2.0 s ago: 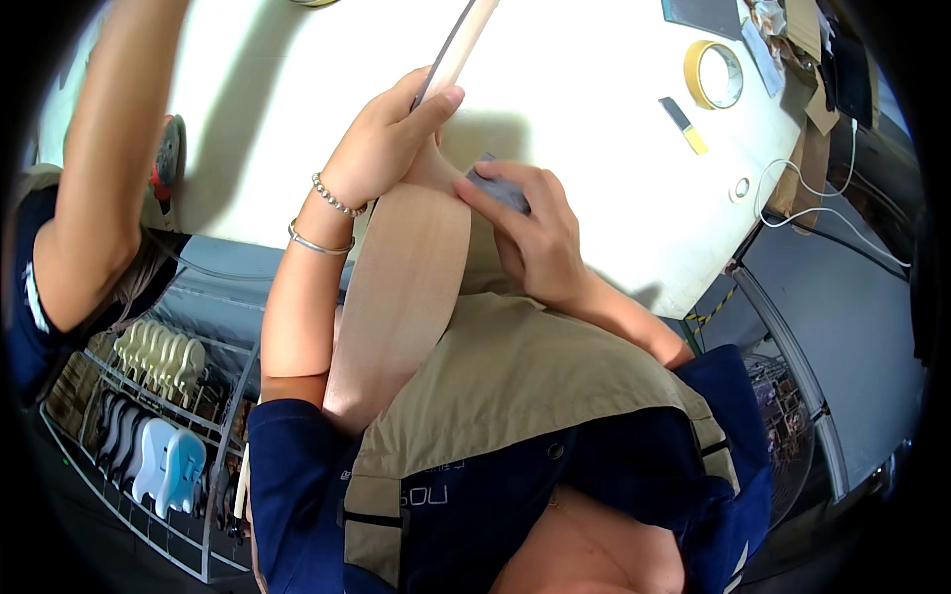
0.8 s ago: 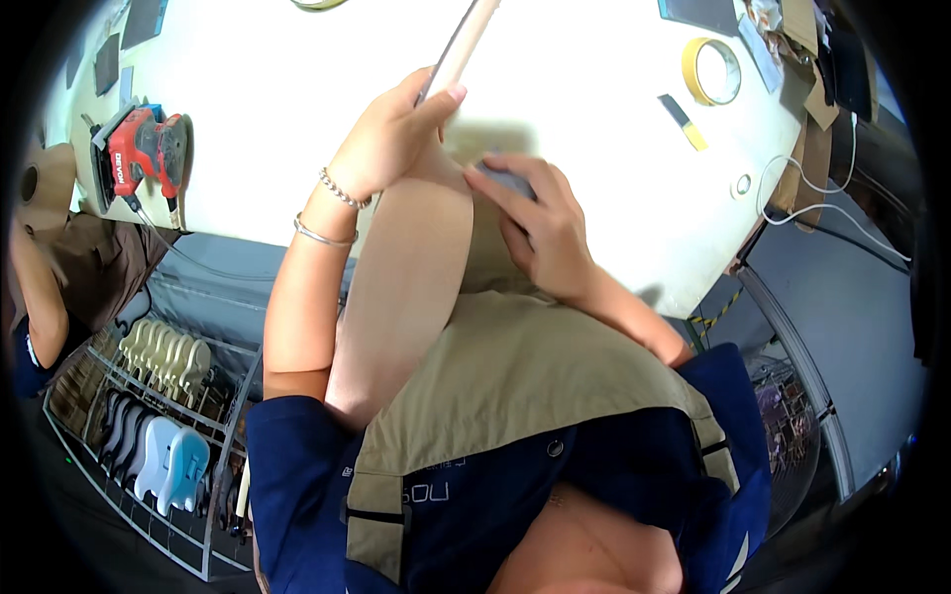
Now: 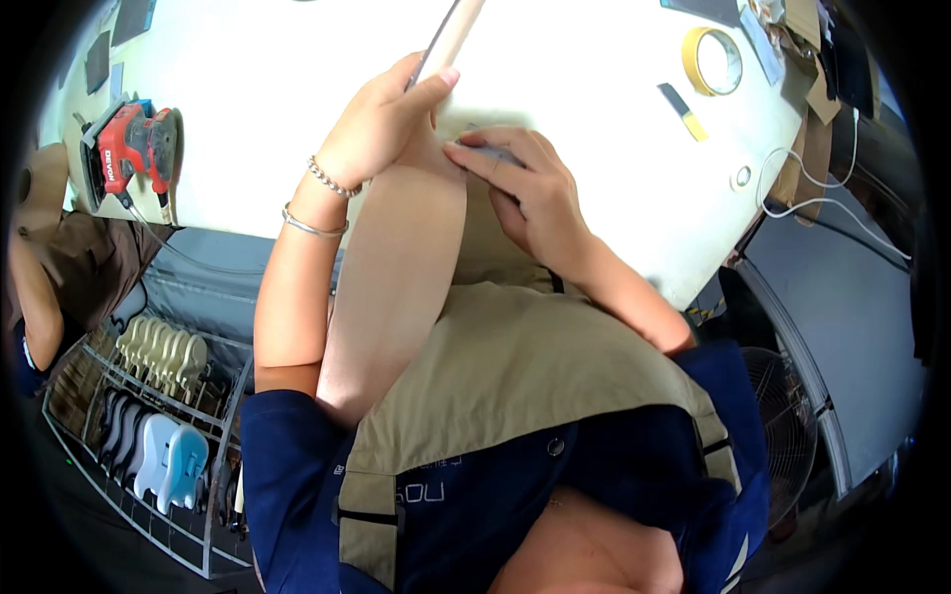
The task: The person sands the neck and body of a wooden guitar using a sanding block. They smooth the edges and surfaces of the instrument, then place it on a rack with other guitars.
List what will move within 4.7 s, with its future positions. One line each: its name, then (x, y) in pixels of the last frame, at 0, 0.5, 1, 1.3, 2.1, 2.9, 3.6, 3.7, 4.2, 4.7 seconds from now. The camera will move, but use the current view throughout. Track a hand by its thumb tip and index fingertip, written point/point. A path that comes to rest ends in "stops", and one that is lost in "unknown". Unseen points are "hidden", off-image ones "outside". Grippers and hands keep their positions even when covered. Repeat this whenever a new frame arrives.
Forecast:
unfinished wooden guitar with slotted headstock: (398, 260) (406, 263) (404, 267) (403, 264) (394, 253) (450, 558) (468, 524) (458, 515) (412, 354) (428, 322)
small gray sanding block: (493, 151) (504, 171) (515, 179) (492, 155) (517, 128) (653, 56) stops
left hand: (458, 73)/(443, 104) (462, 74)/(450, 103) (461, 78)/(452, 102) (458, 75)/(449, 102) (447, 74)/(440, 100) outside outside (412, 589)/(326, 570) (294, 511)/(249, 466) (296, 436)/(287, 387)
right hand: (502, 189)/(460, 162) (508, 203)/(473, 175) (525, 195)/(491, 184) (502, 182)/(462, 177) (514, 167)/(471, 147) (489, 464)/(464, 459) (460, 485)/(457, 488) (462, 478)/(453, 481) (601, 204)/(555, 152) (633, 234)/(561, 183)

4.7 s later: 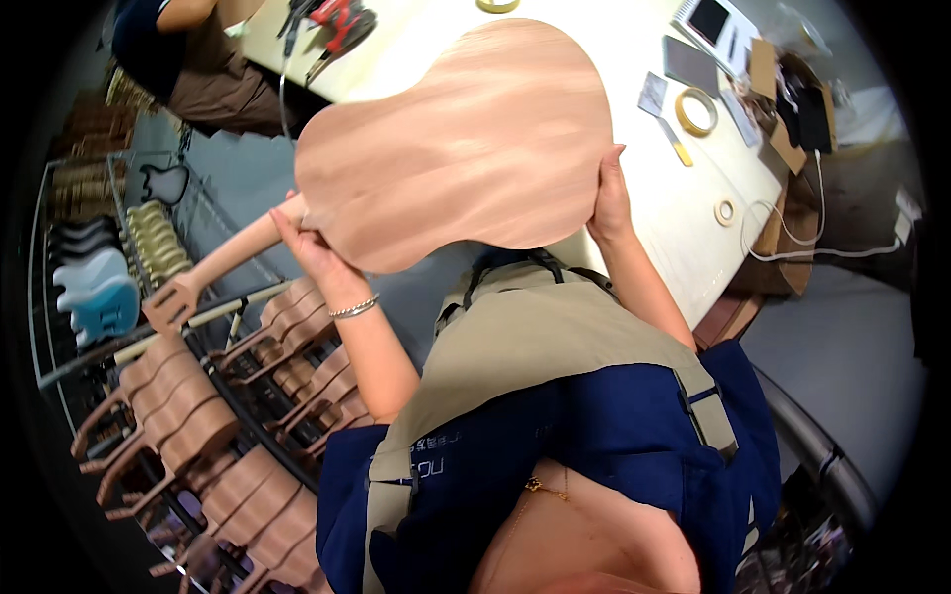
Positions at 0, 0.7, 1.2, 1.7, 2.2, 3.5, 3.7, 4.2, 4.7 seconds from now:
unfinished wooden guitar with slotted headstock: (461, 151) (443, 142) (405, 139) (426, 148) (432, 137) (432, 171) (432, 168) (435, 177) (440, 177)
small gray sanding block: (652, 94) (652, 94) (652, 94) (652, 94) (656, 86) (453, 178) (469, 180) (457, 186) (458, 186)
left hand: (270, 215)/(301, 183) (272, 200)/(296, 183) (227, 216)/(250, 191) (258, 191)/(283, 172) (260, 139)/(285, 130) (279, 144)/(300, 149) (281, 144)/(300, 149) (278, 155)/(293, 158) (278, 158)/(293, 161)
right hand: (620, 145)/(579, 127) (634, 131)/(568, 105) (603, 122)/(549, 109) (450, 203)/(440, 161) (636, 89)/(666, 93) (482, 199)/(454, 180) (490, 200)/(464, 181) (490, 204)/(462, 185) (486, 214)/(462, 193)

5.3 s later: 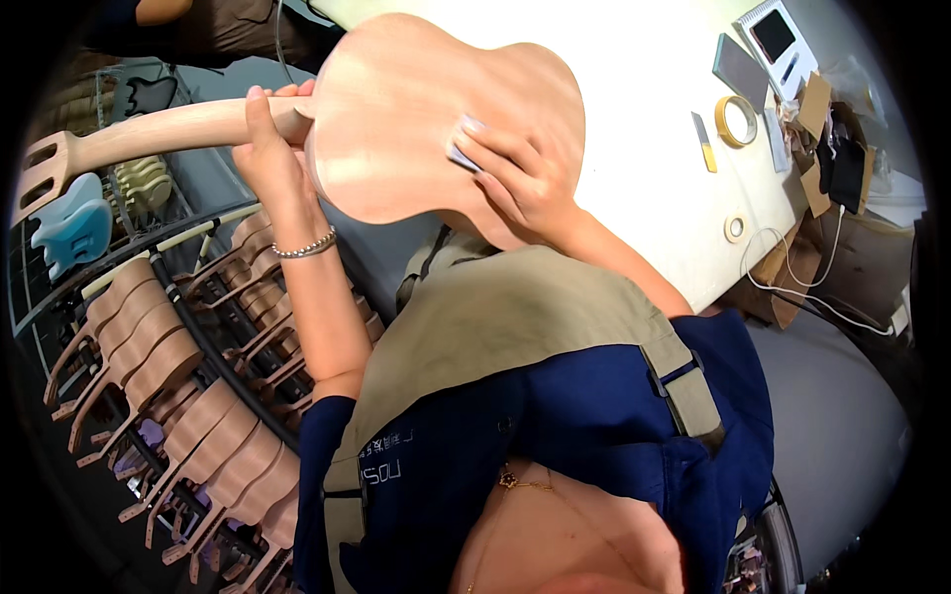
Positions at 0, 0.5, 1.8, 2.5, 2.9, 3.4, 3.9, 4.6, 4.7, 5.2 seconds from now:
unfinished wooden guitar with slotted headstock: (443, 131) (443, 129) (450, 133) (455, 106) (450, 94) (462, 107) (473, 133) (482, 118) (478, 115) (448, 128)
small gray sanding block: (467, 144) (458, 140) (499, 160) (648, 101) (658, 103) stops
left hand: (253, 98)/(271, 100) (257, 95)/(273, 96) (256, 104)/(276, 104) (254, 120)/(279, 106) (263, 127)/(290, 113) (257, 143)/(280, 122) (212, 221)/(240, 144) (199, 199)/(200, 132) (192, 204)/(196, 136) (172, 230)/(194, 136)
right hand: (494, 170)/(471, 143) (484, 169)/(462, 142) (502, 181)/(486, 155) (620, 118)/(633, 91) (432, 106)/(441, 47) (582, 96)/(596, 72) (607, 110)/(603, 81) (619, 91)/(586, 74) (623, 92)/(587, 74) (610, 90)/(563, 78)

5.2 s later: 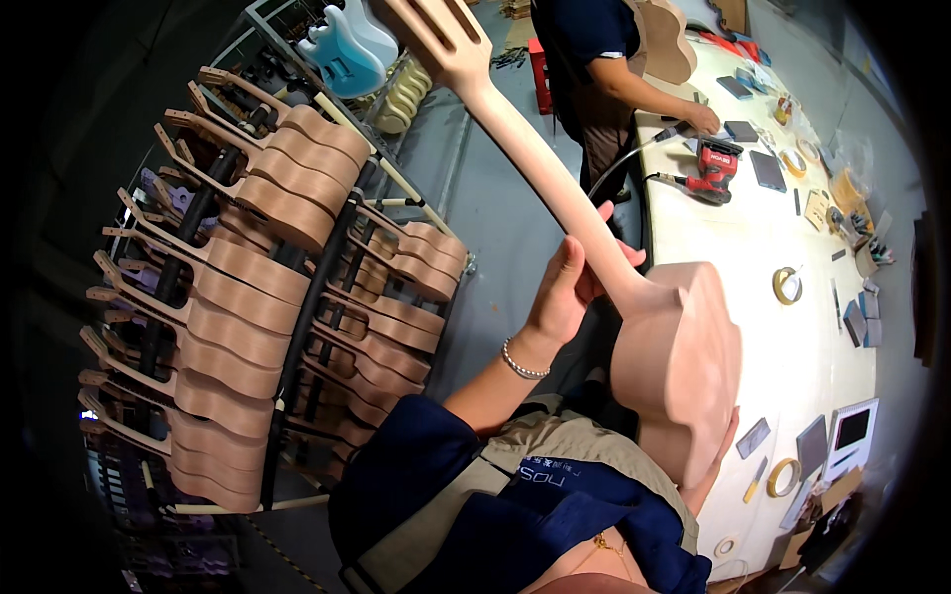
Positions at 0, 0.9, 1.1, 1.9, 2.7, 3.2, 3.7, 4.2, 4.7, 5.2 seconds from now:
unfinished wooden guitar with slotted headstock: (678, 364) (591, 308) (545, 294) (458, 283) (329, 263) (279, 238) (269, 241) (262, 233) (274, 241) (271, 240)
left hand: (563, 238)/(599, 207) (516, 216)/(516, 198) (495, 213)/(489, 201) (420, 245)/(415, 238) (231, 192)/(227, 186) (193, 172)/(189, 170) (214, 183)/(193, 193) (217, 170)/(175, 183) (216, 188)/(196, 197) (165, 240)/(137, 239)
right hand: (742, 411)/(726, 384) (684, 374)/(645, 371) (689, 371)/(649, 364) (646, 352)/(612, 352) (604, 302)/(583, 308) (588, 303)/(575, 307) (570, 299)/(560, 302) (555, 283)/(545, 288) (559, 290)/(549, 293) (568, 295)/(558, 298)

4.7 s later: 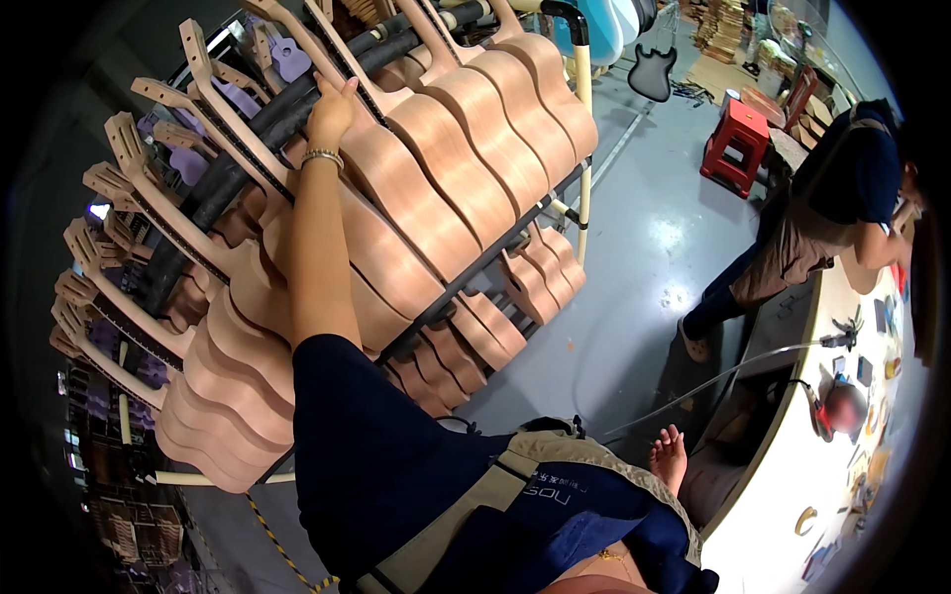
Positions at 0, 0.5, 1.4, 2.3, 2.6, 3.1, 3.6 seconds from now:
unfinished wooden guitar with ringed soundhole: (386, 264) (386, 264) (732, 492) (734, 567) (734, 560) (735, 553) (708, 565)
left hand: (356, 77)/(315, 73) (240, 121)/(193, 109) (762, 380)/(756, 385) (784, 492)/(785, 494) (773, 451)/(774, 464) (768, 419)/(772, 435) (796, 489)/(794, 479)
right hand: (684, 432)/(671, 425) (686, 438)/(675, 432) (724, 551)/(723, 528) outside outside outside outside

